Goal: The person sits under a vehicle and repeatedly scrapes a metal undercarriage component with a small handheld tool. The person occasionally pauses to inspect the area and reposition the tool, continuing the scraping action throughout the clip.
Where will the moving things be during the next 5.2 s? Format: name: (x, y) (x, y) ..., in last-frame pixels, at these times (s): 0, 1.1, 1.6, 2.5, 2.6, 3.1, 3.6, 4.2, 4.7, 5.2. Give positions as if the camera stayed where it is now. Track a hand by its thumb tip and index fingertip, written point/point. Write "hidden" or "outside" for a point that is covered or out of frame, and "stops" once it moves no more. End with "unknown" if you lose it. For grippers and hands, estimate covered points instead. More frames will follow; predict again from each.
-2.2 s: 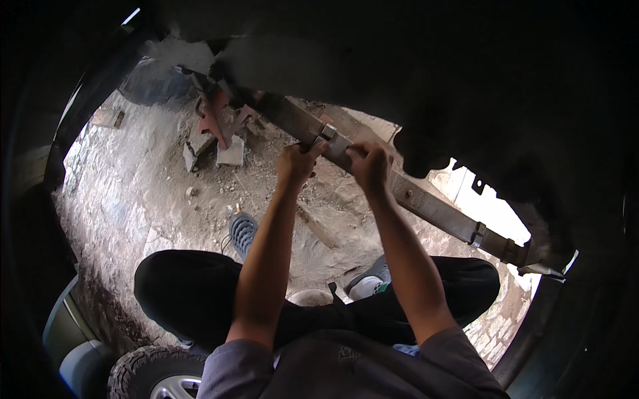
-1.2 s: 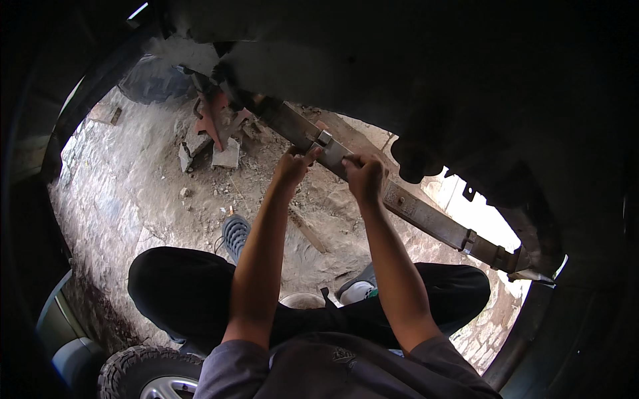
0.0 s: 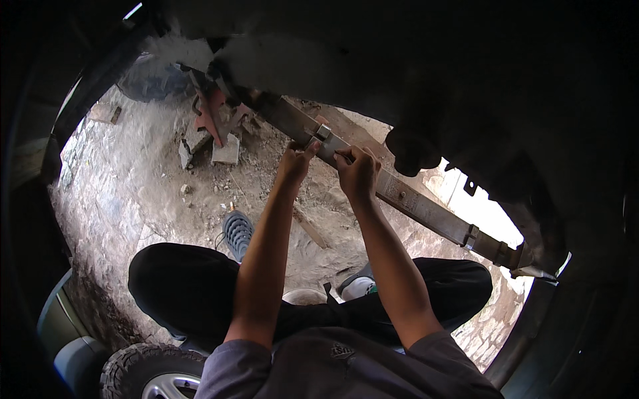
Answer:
small thin scraper: (340, 153) (345, 134) (342, 143) (336, 143) (337, 136) (330, 151) (336, 141) (325, 149) (337, 147) (338, 138)
left hand: (317, 143)/(307, 144) (320, 141)/(310, 141) (320, 141)/(310, 142) (321, 143)/(313, 145) (322, 140)/(312, 142) (319, 141)/(310, 144) (318, 139)/(310, 140) (312, 139)/(309, 149) (314, 141)/(309, 148) (315, 143)/(304, 160)
right hand: (337, 149)/(342, 145) (340, 135)/(345, 130) (339, 142)/(344, 137) (333, 150)/(337, 146) (335, 140)/(339, 136) (331, 151)/(336, 147) (334, 145)/(337, 140) (326, 152)/(329, 145) (334, 149)/(338, 144) (338, 144)/(341, 140)

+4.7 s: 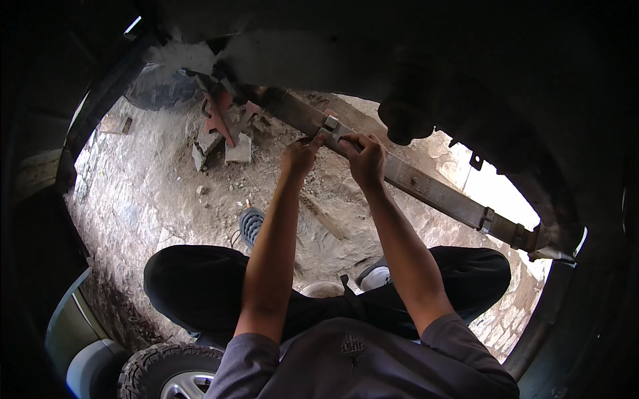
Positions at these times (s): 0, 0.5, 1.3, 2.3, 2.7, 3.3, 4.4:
small thin scraper: (344, 140) (345, 131) (348, 124) (337, 145) (351, 128) (354, 135) (356, 133)
left hand: (322, 136)/(318, 143) (323, 137)/(314, 155) stops
right hand: (342, 142)/(345, 137) (346, 137)/(348, 132) (345, 126)/(348, 121) (335, 147)/(339, 140) (349, 131)/(353, 126) (350, 138)/(354, 134) (354, 137)/(358, 133)

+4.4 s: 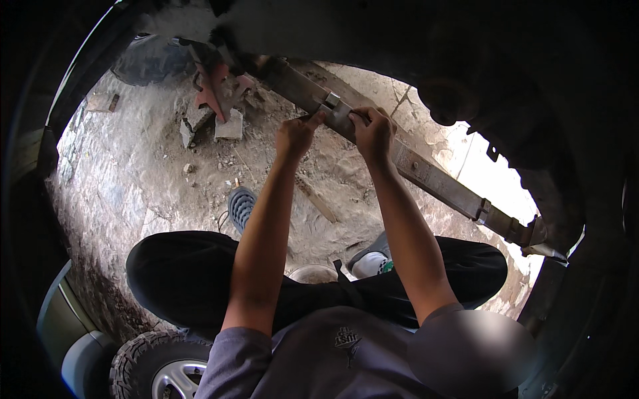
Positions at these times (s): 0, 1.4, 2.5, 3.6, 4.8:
small thin scraper: (354, 113) (334, 122) (346, 127) (358, 132) (335, 114)
right hand: (352, 117)/(356, 113) (335, 129)/(338, 123) (344, 129)/(348, 124) (353, 135)/(358, 132) (332, 118)/(335, 116)

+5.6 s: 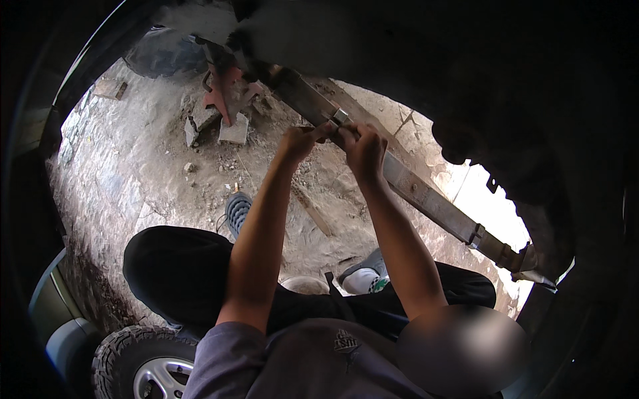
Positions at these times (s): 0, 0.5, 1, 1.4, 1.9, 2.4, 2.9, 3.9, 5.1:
small thin scraper: (343, 128) (339, 132) (339, 137) (347, 138) (339, 132) (340, 138) (350, 143) (348, 138) (365, 133)
right hand: (341, 131)/(345, 128) (339, 134)/(343, 130) (339, 138)/(344, 134) (343, 139)/(347, 134) (342, 137)/(344, 131) (344, 142)/(347, 136) (351, 146)/(354, 140) (349, 146)/(352, 140) (364, 138)/(368, 134)

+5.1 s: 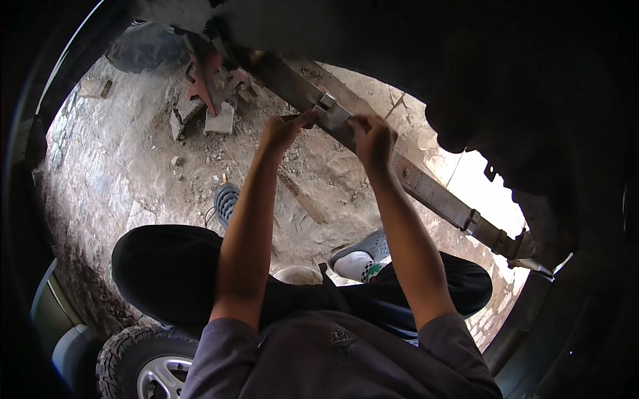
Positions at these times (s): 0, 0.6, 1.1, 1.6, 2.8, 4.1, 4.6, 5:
wooden-handled wire brush: (302, 199) (302, 199) (302, 199) (302, 199) (297, 196) (367, 114) (365, 109) (358, 159)
brown sandpaper piece: (289, 119) (289, 117) (291, 118) (297, 124) (280, 213) (302, 181) (300, 179) (297, 182)
left hand: (318, 113)/(306, 124) (316, 114)/(306, 124) (316, 113)/(308, 124) (305, 116)/(308, 131) (284, 191)/(280, 198) (320, 165)/(317, 169) (316, 156)/(311, 165) (310, 156)/(306, 167)
right hand: (352, 123)/(356, 120) (352, 120)/(357, 117) (351, 119)/(356, 115) (357, 132)/(362, 131) (306, 217)/(311, 201) (357, 136)/(376, 110) (356, 127)/(371, 103) (340, 190)/(365, 161)

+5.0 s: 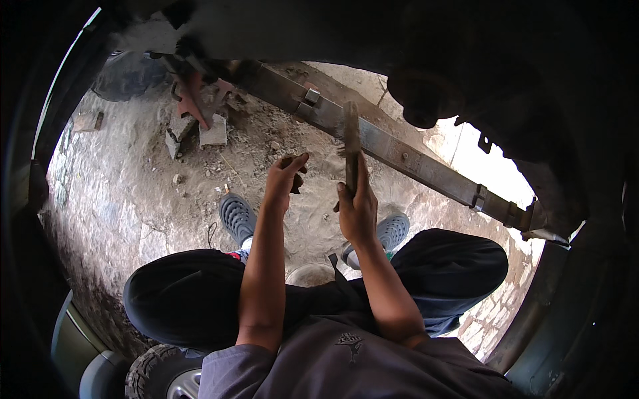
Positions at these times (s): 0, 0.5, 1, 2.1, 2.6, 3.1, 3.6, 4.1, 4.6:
wooden-handled wire brush: (351, 150) (343, 122) (358, 122) hidden (346, 215) stops
brown sandpaper piece: (297, 182) (305, 171) (303, 177) (323, 195) (331, 180) (327, 170) (325, 134) hidden hidden
left hand: (305, 153)/(303, 165) (317, 147)/(315, 154) (308, 150)/(307, 158) (324, 191)/(324, 186) (321, 177)/(318, 175) (325, 163)/(325, 165) (326, 116)/(322, 104) (352, 138)/(337, 101) (347, 152)/(334, 111)
right hand: (340, 184)/(360, 151) (344, 153)/(358, 124) (354, 154)/(370, 127) (320, 206)/(332, 188) (338, 187)/(342, 178) (324, 196)/(324, 176) (323, 193)/(331, 167) (321, 195)/(326, 169) (374, 176)/(391, 156)

